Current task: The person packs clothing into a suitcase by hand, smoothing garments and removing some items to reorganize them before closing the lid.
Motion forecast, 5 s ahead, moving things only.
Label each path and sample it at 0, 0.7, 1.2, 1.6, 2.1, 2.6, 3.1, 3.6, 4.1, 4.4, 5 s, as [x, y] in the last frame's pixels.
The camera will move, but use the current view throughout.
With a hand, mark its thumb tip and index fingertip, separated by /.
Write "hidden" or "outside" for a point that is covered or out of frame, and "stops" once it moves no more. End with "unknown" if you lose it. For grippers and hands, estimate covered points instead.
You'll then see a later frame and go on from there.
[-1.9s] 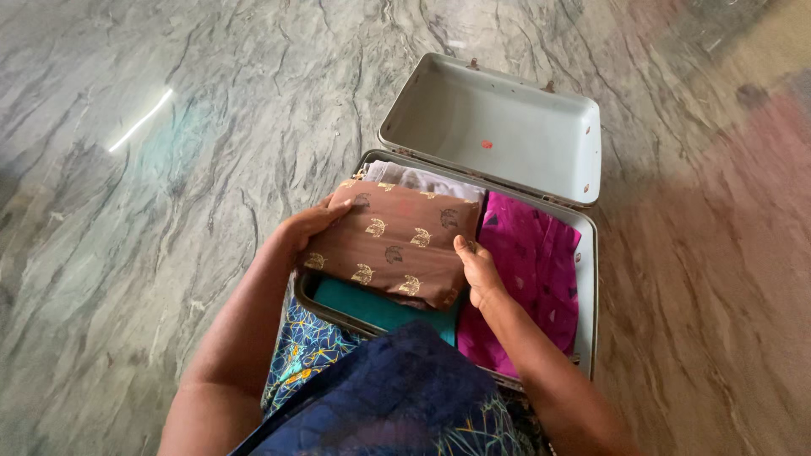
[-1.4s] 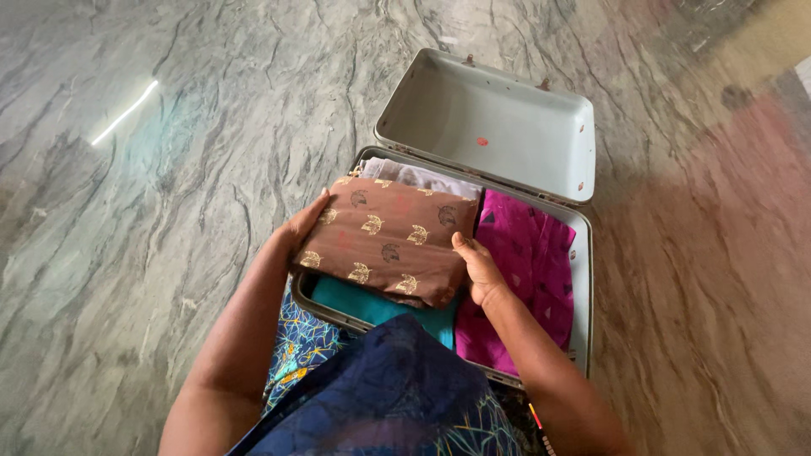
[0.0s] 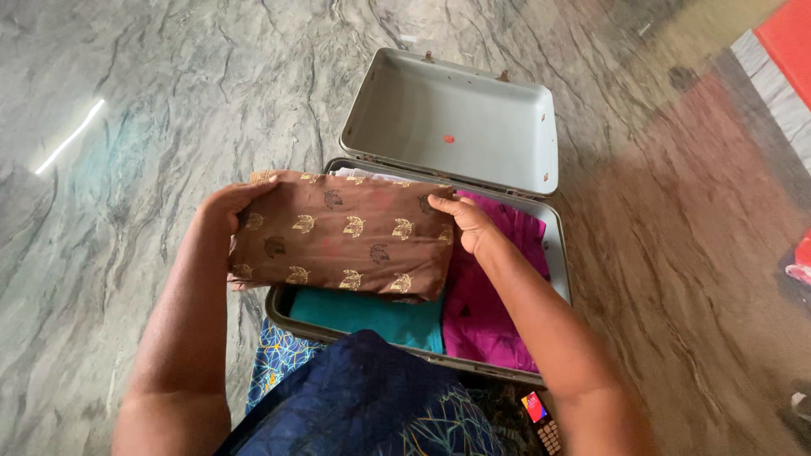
brown folded cloth with gold leaf print: [345, 234] [447, 149] [429, 225] [435, 222] [427, 228] [423, 232] stops
left hand: [271, 182]/[273, 192] [348, 152]/[348, 146] [357, 257]/[384, 239] [351, 237]/[379, 221] [475, 257]/[468, 214] [474, 262]/[466, 215] [462, 262]/[459, 213] [436, 219]/[428, 182] [432, 217]/[421, 180] [433, 218]/[421, 181] [430, 216]/[414, 179]
right hand: [432, 199]/[432, 196] [563, 193]/[571, 186] [530, 288]/[520, 268] [520, 252]/[528, 236] [466, 240]/[472, 199] [462, 241]/[472, 202] [458, 239]/[472, 207] [433, 265]/[445, 218] [447, 245]/[463, 201] stops

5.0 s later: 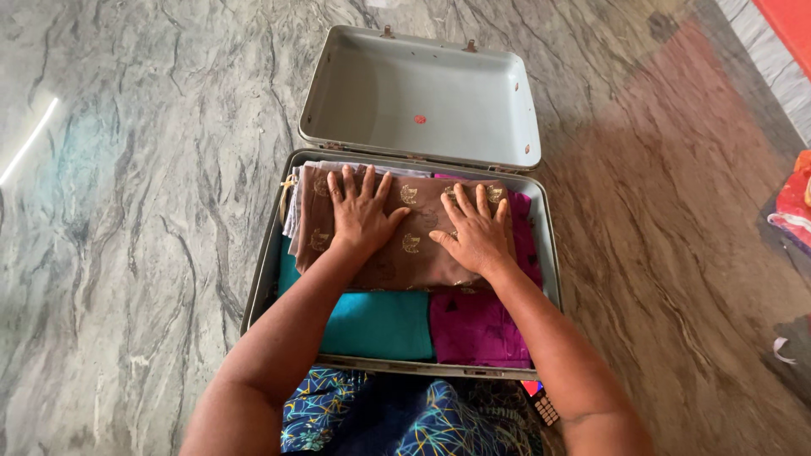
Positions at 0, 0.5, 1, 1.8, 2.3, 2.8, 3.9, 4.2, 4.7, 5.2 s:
left hand: [406, 210]/[386, 171] [407, 212]/[385, 174] [407, 213]/[385, 174] [406, 213]/[385, 174] [406, 212]/[385, 174] [456, 246]/[450, 206] [403, 205]/[393, 174] [386, 194]/[371, 164] [344, 178]/[318, 153] [334, 174]/[307, 156]
right hand: [431, 235]/[446, 194] [432, 237]/[446, 197] [431, 237]/[446, 197] [431, 238]/[446, 197] [431, 237]/[445, 197] [443, 239]/[446, 199] [439, 226]/[451, 194] [442, 224]/[452, 193] [451, 217]/[466, 188] [466, 207]/[486, 180]

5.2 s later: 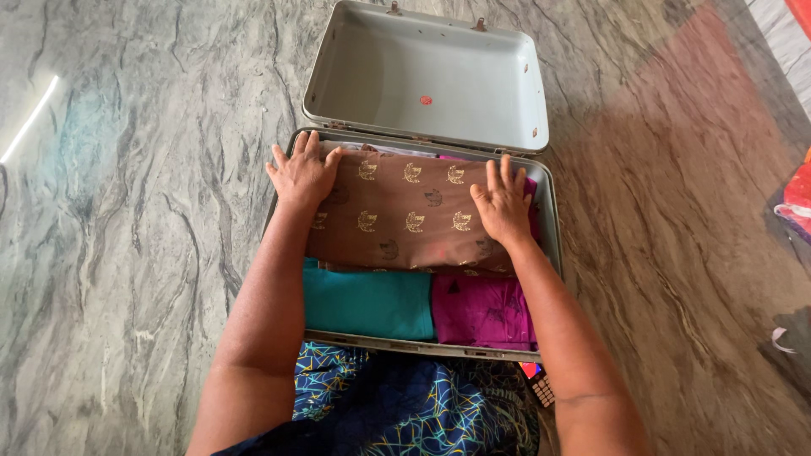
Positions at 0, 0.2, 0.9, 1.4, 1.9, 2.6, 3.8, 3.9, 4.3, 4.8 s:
left hand: [339, 151]/[312, 131] [340, 152]/[314, 138] [340, 153]/[307, 153] [338, 154]/[304, 140] [491, 258]/[492, 210] [469, 239]/[465, 196] [407, 183]/[384, 146] stops
right hand: [471, 187]/[493, 160] [489, 179]/[527, 162] [495, 193]/[500, 176] [493, 195]/[500, 179] [513, 177]/[502, 175] [502, 179]/[508, 179] [437, 204]/[460, 163] [425, 216]/[443, 174] [434, 205]/[451, 170] [467, 171]/[495, 149]

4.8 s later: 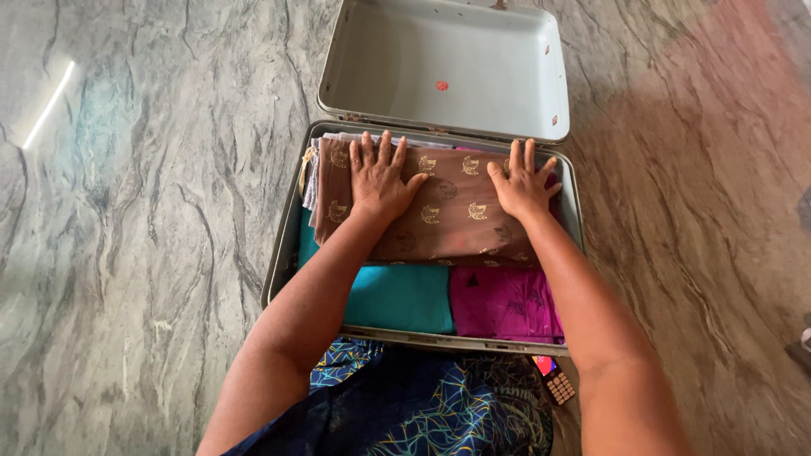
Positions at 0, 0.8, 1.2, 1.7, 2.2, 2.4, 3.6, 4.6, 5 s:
brown folded cloth with gold leaf print: [426, 203] [426, 207] [428, 208] [429, 207] [427, 207] [426, 208] [735, 173] [619, 256] [651, 231]
left hand: [426, 175]/[401, 136] [401, 163]/[370, 129] [375, 150]/[336, 123] [373, 150]/[335, 124] [490, 239]/[485, 191] [483, 237]/[480, 190] [412, 181]/[394, 142] stops
right hand: [486, 165]/[516, 141] [516, 165]/[532, 165] [513, 184]/[514, 169] [515, 200]/[512, 177] [511, 199]/[510, 173] [510, 199]/[510, 175] [694, 199]/[702, 178] [567, 294]/[582, 273] [663, 236]/[696, 203]

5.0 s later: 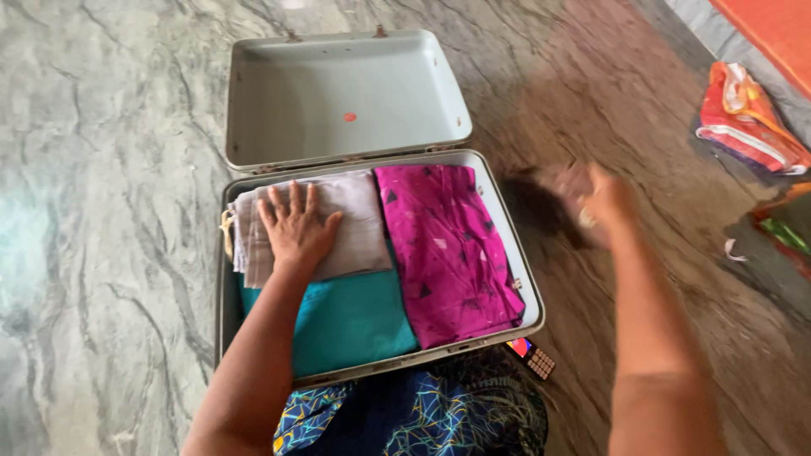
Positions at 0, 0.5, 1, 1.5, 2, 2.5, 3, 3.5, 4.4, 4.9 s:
brown folded cloth with gold leaf print: [564, 200] [533, 93] [327, 201] [352, 216] [355, 219] [353, 217] [352, 205] [354, 204] [354, 243] hidden
gray hard-shell suitcase: [365, 203] [365, 203] [365, 203] [365, 203] [365, 203] [362, 200] [362, 196] [352, 155] [371, 228] [365, 237]
left hand: [339, 216]/[309, 185] [330, 215]/[309, 186] [172, 192]/[230, 165] [260, 205]/[262, 187] [334, 187]/[312, 160] [396, 228]/[378, 191] [396, 219]/[378, 184] [394, 218]/[375, 184] [406, 296]/[408, 250] [347, 386]/[347, 350]
right hand: [577, 201]/[593, 166] [568, 24]/outside [422, 151]/[418, 149] [438, 186]/[440, 173] [457, 126]/[484, 99] [449, 114]/[458, 120] [450, 106]/[457, 112] [460, 77]/[460, 73] [484, 131]/[495, 108] [490, 159]/[503, 132]

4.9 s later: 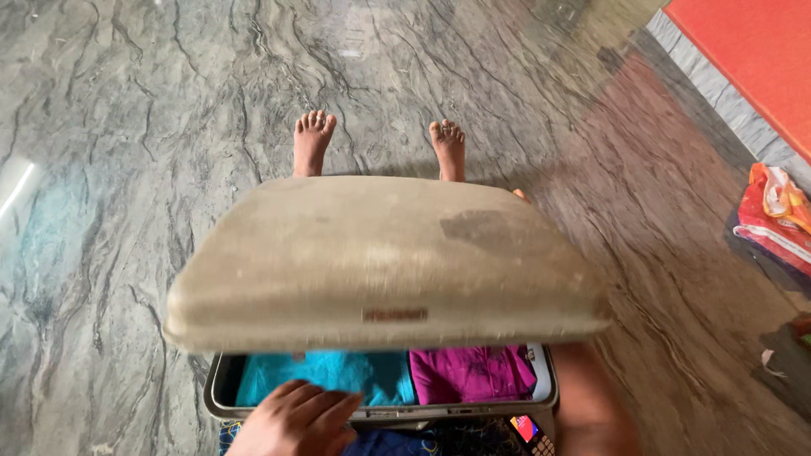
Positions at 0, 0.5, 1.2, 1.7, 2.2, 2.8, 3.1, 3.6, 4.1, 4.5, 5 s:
gray hard-shell suitcase: [387, 285] [380, 291] [369, 294] [340, 362] [334, 428] [365, 334] [376, 278] [378, 216] [376, 209] [374, 215] [378, 216]
left hand: [342, 439]/[349, 400] [348, 432]/[336, 380] [165, 299]/[213, 274] outside/[28, 385] outside [129, 374]/[163, 348] [192, 284]/[215, 277] [254, 210]/[271, 196] [273, 209]/[282, 192] [274, 215]/[283, 200] [281, 218]/[280, 230]
right hand: [521, 227]/[537, 203] [526, 231]/[537, 201] [560, 297]/[535, 266] [655, 386]/[622, 335] [682, 437]/[646, 388] [561, 348]/[540, 331] [528, 279]/[512, 272] [492, 224]/[480, 224] [480, 215]/[461, 219] [481, 215]/[460, 227] [466, 227]/[490, 228]

